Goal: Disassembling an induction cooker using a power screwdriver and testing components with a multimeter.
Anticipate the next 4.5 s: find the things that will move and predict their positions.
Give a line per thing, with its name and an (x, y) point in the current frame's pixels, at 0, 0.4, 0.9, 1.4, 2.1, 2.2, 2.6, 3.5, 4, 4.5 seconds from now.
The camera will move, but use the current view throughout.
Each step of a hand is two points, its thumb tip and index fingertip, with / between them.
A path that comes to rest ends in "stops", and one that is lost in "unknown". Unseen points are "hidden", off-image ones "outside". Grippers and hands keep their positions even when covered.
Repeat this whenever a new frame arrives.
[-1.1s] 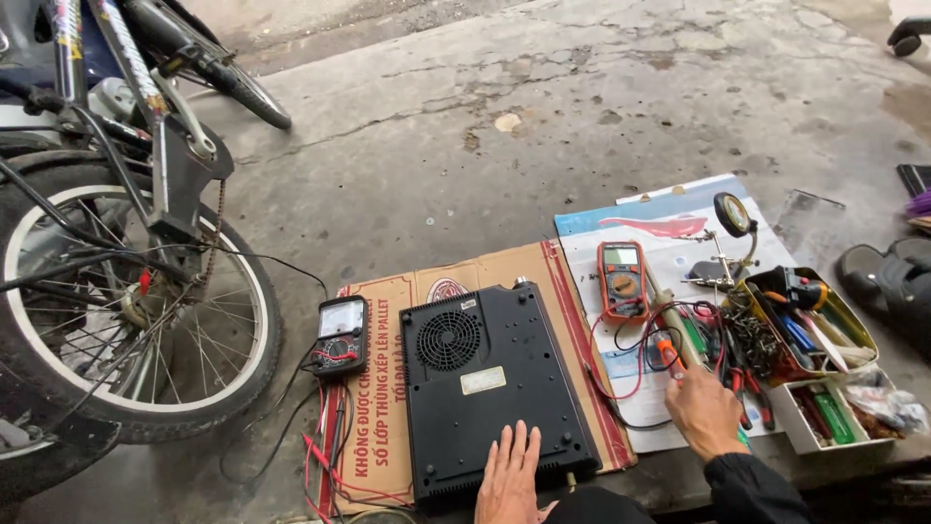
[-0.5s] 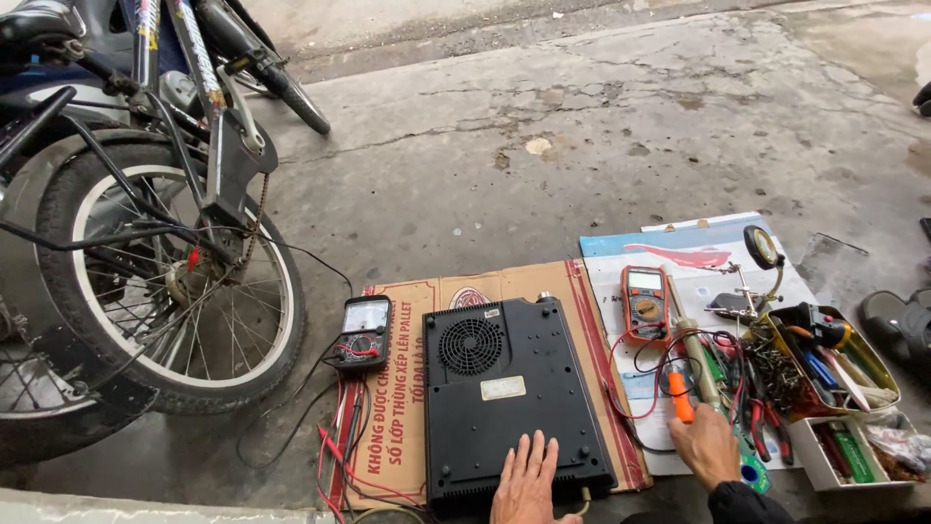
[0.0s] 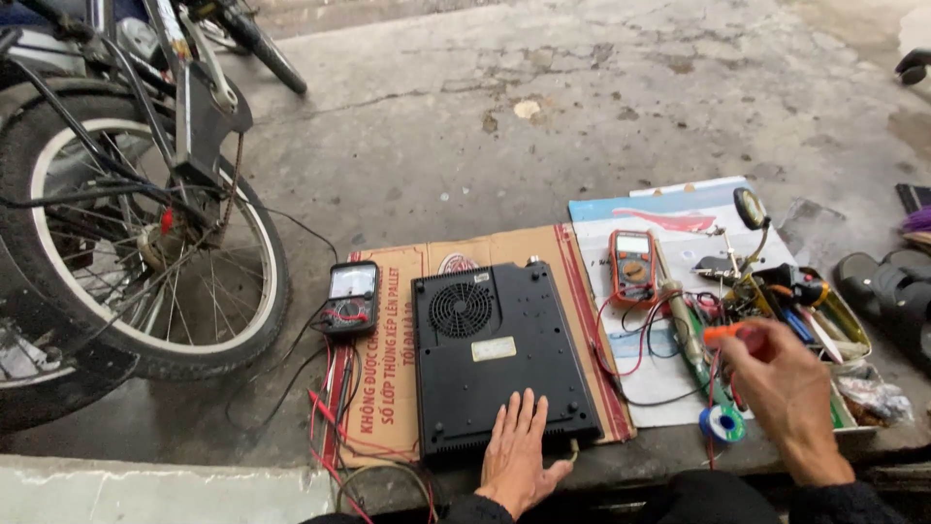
orange-handled screwdriver: (722, 335) (583, 293) (558, 292) (550, 300) hidden hidden hidden hidden hidden (549, 285)
left hand: (562, 466)/(540, 401) (546, 414)/(539, 389) (551, 325)/(550, 326) (550, 326)/(551, 323) (550, 331)/(542, 333) (552, 327)/(545, 330) (557, 334)/(550, 320) (561, 320)/(552, 309) (558, 310)/(547, 306) (558, 313)/(553, 301)
right hand: (716, 342)/(733, 333) (588, 284)/(595, 266) (548, 285)/(552, 269) (547, 294)/(550, 283) (542, 289)/(562, 284) (540, 289)/(564, 295) (545, 282)/(565, 283) (546, 284)/(564, 297) (540, 281)/(562, 283) (550, 286)/(563, 284)

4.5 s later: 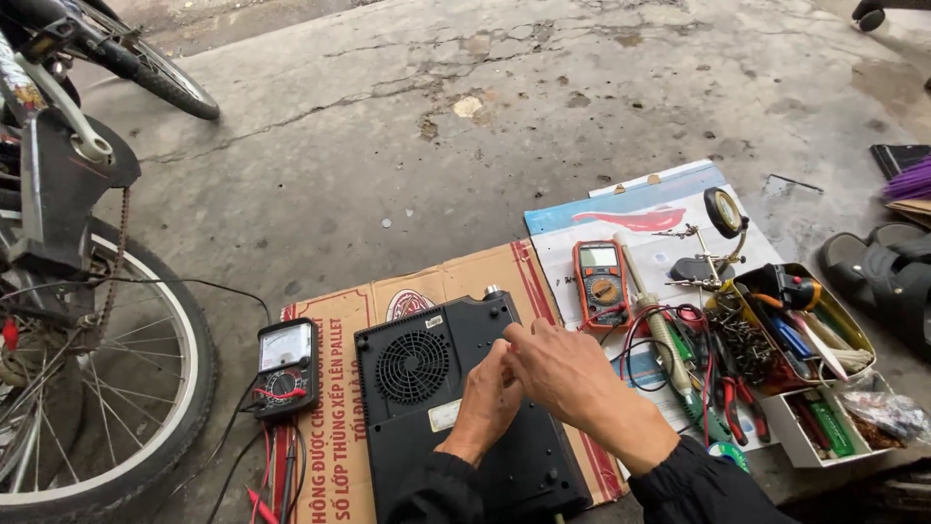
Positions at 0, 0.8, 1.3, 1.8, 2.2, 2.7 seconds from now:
left hand: (527, 378)/(520, 365) (535, 370)/(522, 350) (537, 374)/(532, 346) (528, 368)/(516, 358) (522, 370)/(517, 351) (524, 372)/(519, 380)

